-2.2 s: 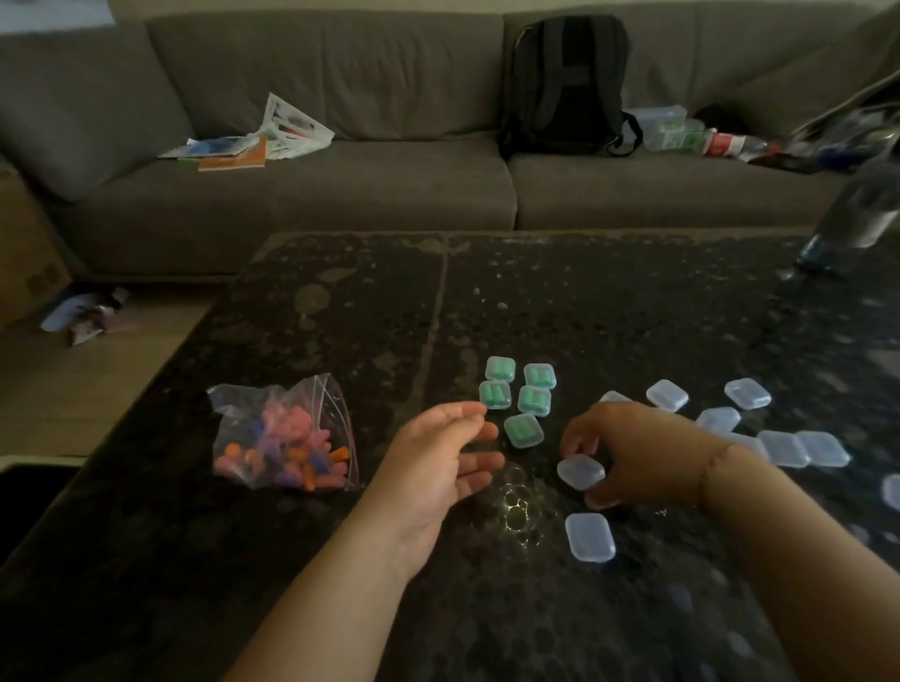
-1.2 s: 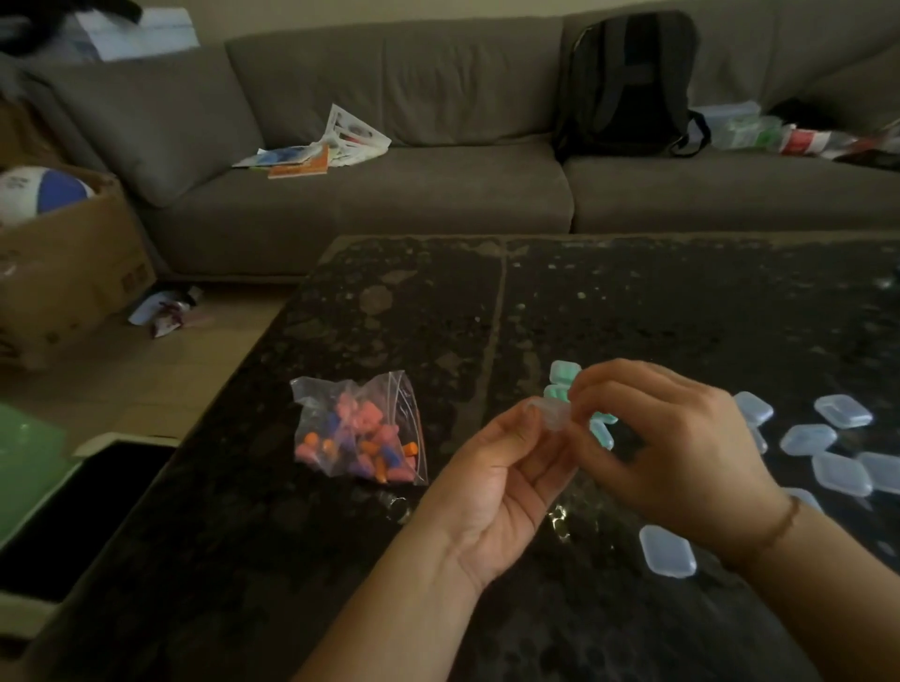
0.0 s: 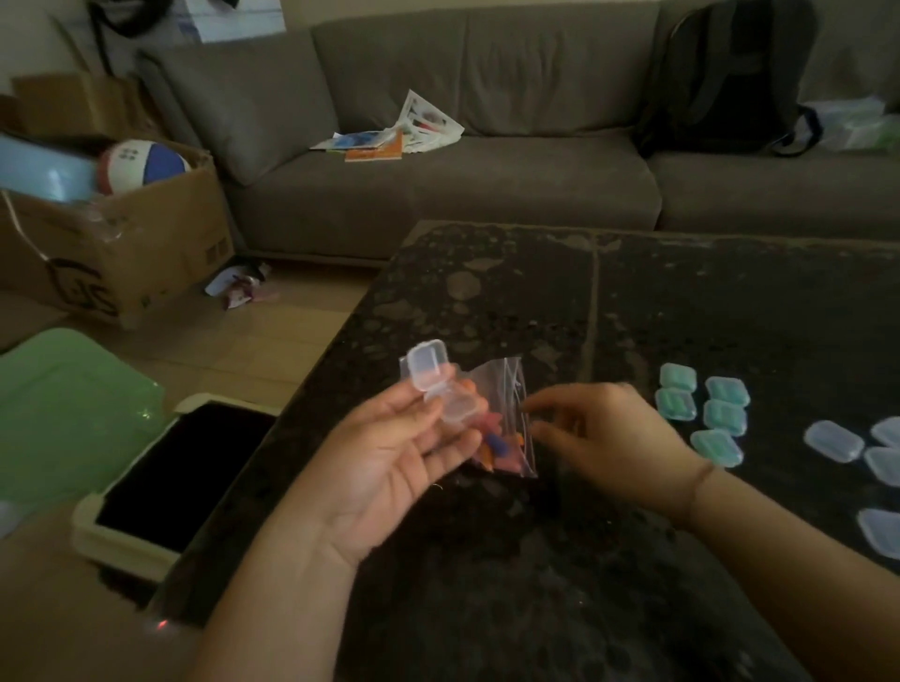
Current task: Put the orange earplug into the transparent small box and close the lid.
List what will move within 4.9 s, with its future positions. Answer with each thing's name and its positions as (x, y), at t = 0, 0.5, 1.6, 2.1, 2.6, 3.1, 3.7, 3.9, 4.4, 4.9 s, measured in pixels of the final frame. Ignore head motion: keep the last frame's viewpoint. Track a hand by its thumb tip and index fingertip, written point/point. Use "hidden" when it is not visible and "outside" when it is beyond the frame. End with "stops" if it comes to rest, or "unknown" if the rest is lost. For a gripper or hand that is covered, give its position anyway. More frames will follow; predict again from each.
small transparent box: (447, 392) (413, 415) (407, 425) (413, 422) (416, 421) (429, 423) (467, 428) (471, 429) (498, 443) (642, 454)
clear zip bag of earplugs: (495, 419) (495, 419) (495, 419) (474, 419) (477, 416) (476, 399) stops
orange earplug: hidden hidden (405, 430) (408, 430) (413, 429) (426, 434) (463, 446) (472, 447) hidden hidden
left hand: (447, 403)/(466, 369) (387, 380)/(423, 388) (388, 383)/(420, 386) (388, 382)/(422, 390) (402, 377)/(429, 387) (432, 404)/(439, 380) (471, 392)/(493, 386) (471, 391)/(496, 388) (508, 434)/(508, 386) (614, 467)/(601, 402)
right hand: (528, 424)/(511, 403) (518, 432)/(521, 430) (514, 428)/(498, 420) (456, 426)/(482, 425) (473, 417)/(497, 413) (478, 398)/(488, 407) (494, 421)/(488, 413) (493, 439)/(484, 427) (530, 397)/(514, 395) (645, 436)/(645, 421)

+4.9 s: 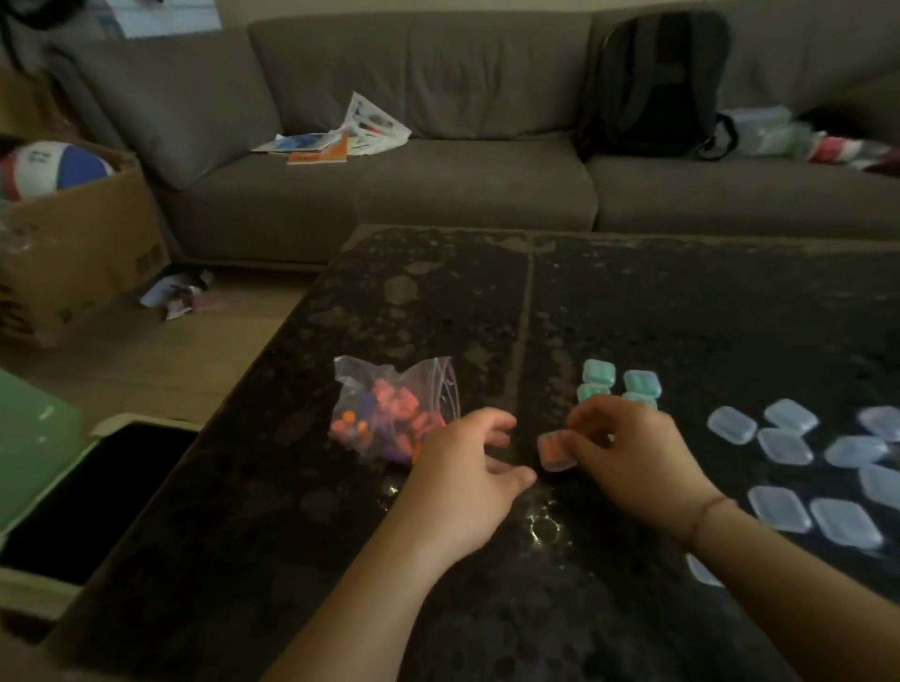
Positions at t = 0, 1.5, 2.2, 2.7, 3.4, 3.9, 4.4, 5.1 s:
small transparent box: (557, 450) (588, 430) stops
small transparent box: (731, 425) (552, 426) (530, 408) (527, 400) (535, 410) (538, 437) (510, 471) (306, 421)
clear zip bag of earplugs: (395, 411) (395, 411) (395, 411) (395, 411) (395, 411) (395, 411) (395, 411) (374, 426)
left hand: (530, 465)/(519, 401) (541, 420)/(558, 404) (491, 381)/(556, 392) (524, 391)/(535, 381) (533, 404)/(538, 395) (517, 423)/(530, 423) (496, 477)/(511, 448) (276, 388)/(312, 393)
right hand: (560, 432)/(561, 417) (559, 434)/(557, 399) (559, 412)/(537, 374) (554, 418)/(545, 380) (558, 426)/(552, 416) (535, 454)/(544, 444) (495, 453)/(484, 432) (399, 462)/(418, 461)

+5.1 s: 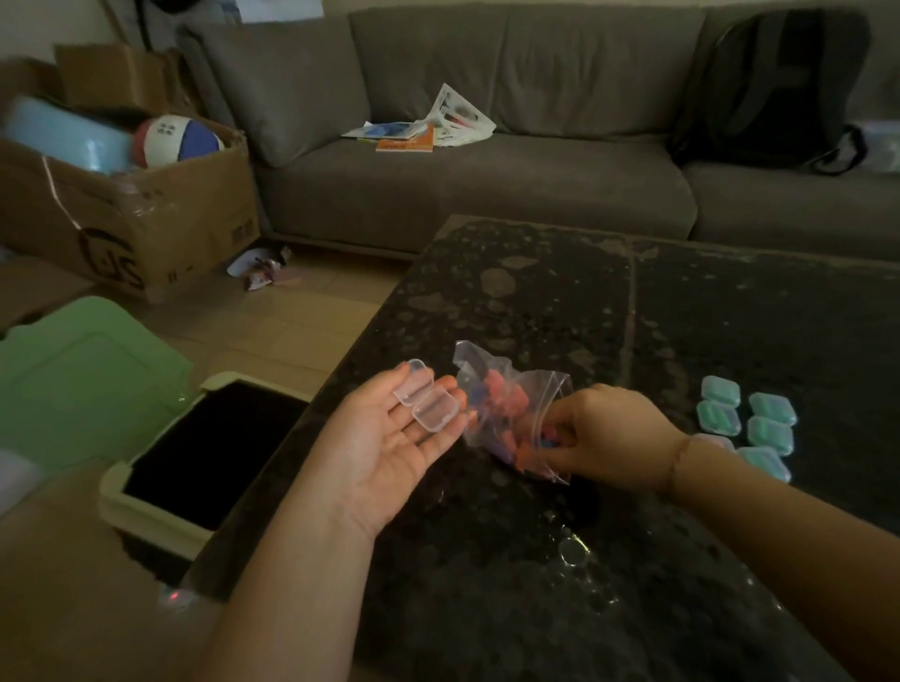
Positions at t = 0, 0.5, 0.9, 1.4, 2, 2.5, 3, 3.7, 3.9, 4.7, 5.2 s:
small transparent box: (429, 401) (440, 407) (453, 406) (474, 414) (477, 422) (428, 401) (439, 400) (441, 400) (441, 400) (668, 493) (711, 497)
orange earplug: hidden (533, 446) (543, 423) (560, 387) (474, 433) (424, 416) (437, 417) (439, 417) (439, 417) (635, 502) (669, 502)
orange earplug: hidden hidden hidden hidden hidden hidden hidden hidden hidden (658, 502) (691, 490)
left hand: (414, 365)/(438, 374) (423, 369)/(450, 377) (436, 369)/(460, 378) (458, 375)/(490, 384) (460, 380)/(495, 387) (408, 365)/(432, 372) (419, 365)/(444, 373) (423, 366)/(447, 373) (424, 365)/(447, 372) (639, 437)/(660, 453) (664, 443)/(687, 458)
right hand: (518, 455)/(535, 457) (513, 452)/(513, 438) (534, 419)/(534, 428) (563, 402)/(560, 382) (513, 415)/(510, 394) (531, 415)/(522, 411) (531, 400)/(534, 397) (500, 396)/(522, 375) (500, 392)/(522, 383) (678, 535)/(667, 510) (715, 526)/(694, 503)

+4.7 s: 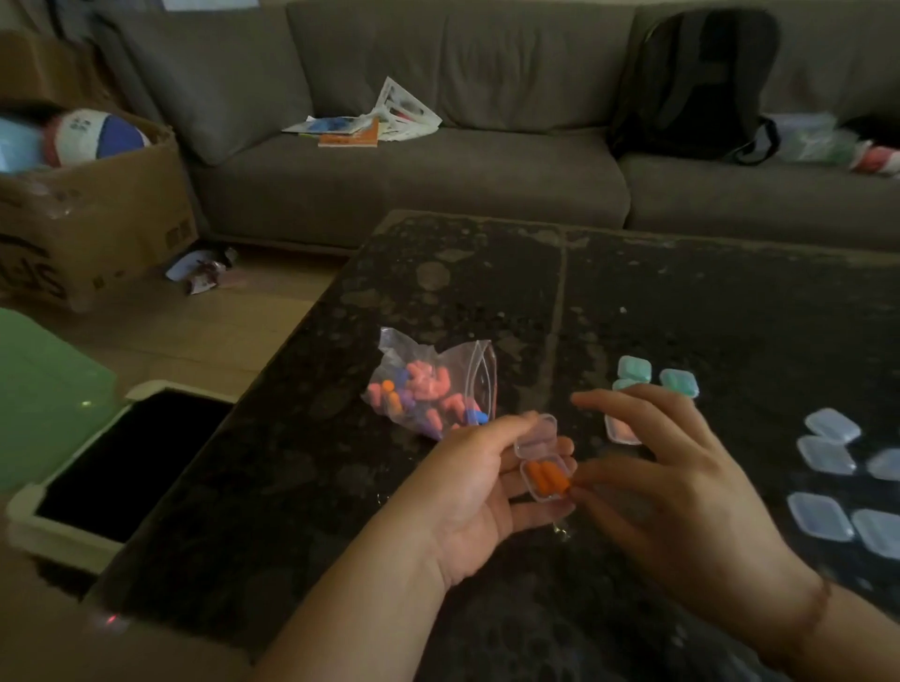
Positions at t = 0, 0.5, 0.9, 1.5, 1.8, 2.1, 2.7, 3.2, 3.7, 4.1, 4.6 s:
small transparent box: (543, 465) (568, 468) (568, 470) (566, 472) (578, 484) (580, 478) (708, 445) (703, 435) stops
small transparent box: (825, 454) (825, 454) (825, 454) (825, 454) (825, 454) (825, 454) (825, 454) (823, 452) (820, 450) (705, 409) (636, 411)
orange earplug: (539, 478) (570, 476) (564, 483) (560, 484) (572, 492) hidden hidden hidden hidden hidden hidden
orange earplug: (557, 477) (585, 462) (587, 467) (577, 482) (591, 488) hidden hidden hidden hidden hidden hidden
left hand: (540, 416)/(563, 430) (563, 420)/(588, 433) (563, 424)/(590, 433) (565, 422)/(592, 432) (590, 464)/(610, 438) (600, 482)/(602, 420) (627, 440)/(661, 420) (649, 444)/(636, 403) (681, 457)/(684, 414) (663, 391)/(708, 429) (637, 403)/(659, 405)
right hand: (574, 505)/(564, 483) (605, 493)/(589, 474) (606, 499)/(594, 482) (604, 500)/(597, 488) (601, 515)/(604, 498) (632, 443)/(626, 417) (705, 430)/(696, 414) (718, 412)/(709, 388) (828, 455)/(791, 424) (709, 426)/(701, 385) (668, 428)/(678, 414)

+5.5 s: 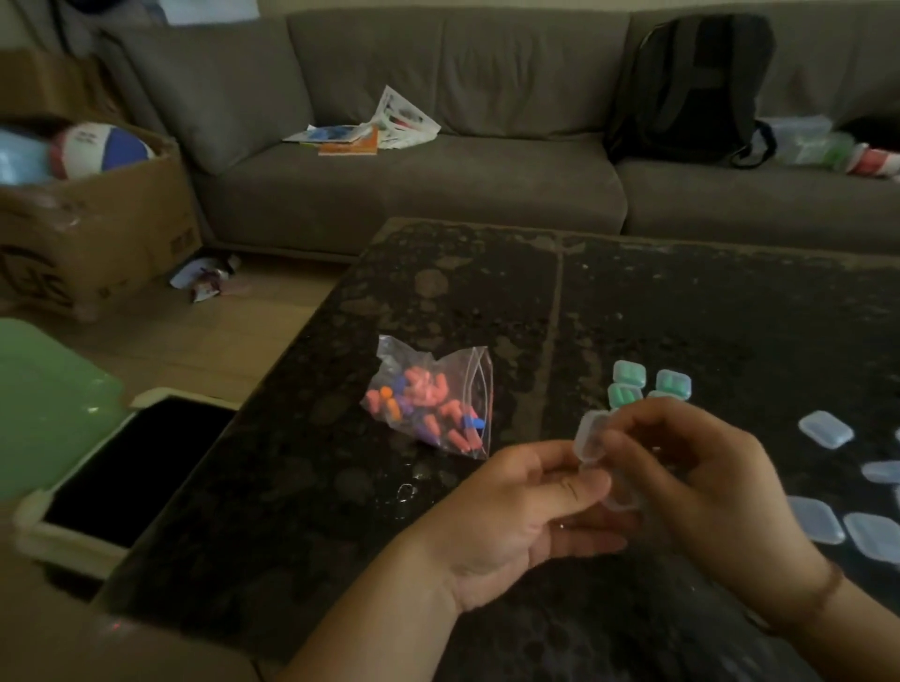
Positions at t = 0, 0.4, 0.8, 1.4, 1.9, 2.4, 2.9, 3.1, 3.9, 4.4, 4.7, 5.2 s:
small transparent box: (605, 457) (343, 395) (339, 401) (355, 405) (366, 409) (367, 410) (371, 414) (368, 410) (365, 408) (354, 421) (367, 424) (382, 437)
clear zip bag of earplugs: (429, 399) (429, 399) (429, 399) (416, 401) (415, 402) (413, 402) (415, 404) (412, 402) (416, 403) (381, 370) stops
orange earplug: hidden hidden hidden hidden hidden hidden hidden hidden hidden (465, 389) (374, 422) (374, 431)
left hand: (600, 475)/(628, 465) (356, 370)/(369, 361) (347, 373)/(342, 363) (362, 381)/(354, 372) (371, 385)/(371, 375) (366, 382)/(375, 382) (371, 385)/(382, 386) (368, 383)/(380, 386) (362, 379)/(381, 390) (356, 393)/(374, 393) (372, 390)/(408, 391) (384, 393)/(422, 396)
right hand: (619, 453)/(599, 428) (491, 414)/(478, 407) (433, 402)/(420, 391) (410, 404)/(400, 400) (402, 399)/(414, 388) (401, 406)/(404, 392) (402, 414)/(404, 402) (405, 412)/(402, 400) (410, 413)/(402, 390) (472, 394)/(462, 376) (374, 418)/(349, 391) (373, 434)/(378, 394)

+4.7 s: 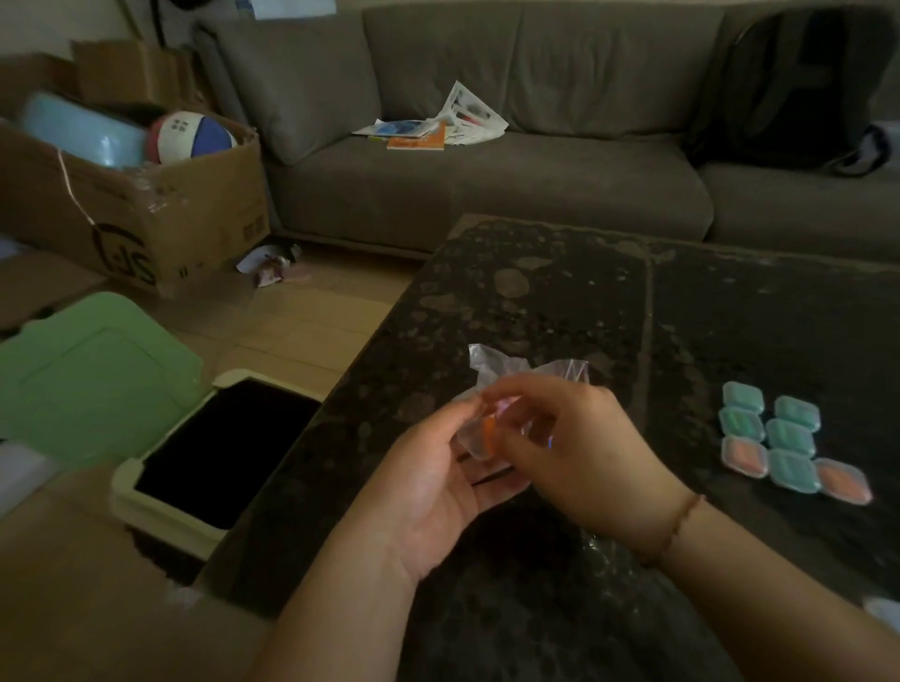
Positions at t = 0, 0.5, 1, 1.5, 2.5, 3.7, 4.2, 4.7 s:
small transparent box: (475, 430) (486, 444) (482, 441) (448, 408) (447, 415) (757, 466) (821, 477) (809, 491)
clear zip bag of earplugs: (527, 377) (527, 377) (527, 377) (527, 377) (516, 409) (554, 433) stops
orange earplug: (489, 430) (483, 439) (478, 447) (450, 412) (449, 420) (743, 477) (818, 498) hidden
orange earplug: (490, 402) (490, 402) (490, 402) (490, 402) hidden (868, 495) (869, 477) hidden
left hand: (483, 395)/(527, 399) (494, 399)/(531, 405) (475, 391)/(517, 408) (432, 366)/(465, 374) (436, 374)/(463, 385) (752, 408)/(791, 422) (802, 414)/(883, 450) (840, 500)/(831, 416)
right hand: (488, 426)/(465, 395) (480, 442)/(486, 400) (530, 392)/(535, 369) (538, 421)/(527, 414) (493, 417)/(497, 398) (874, 498)/(833, 472) (868, 488)/(851, 459) outside

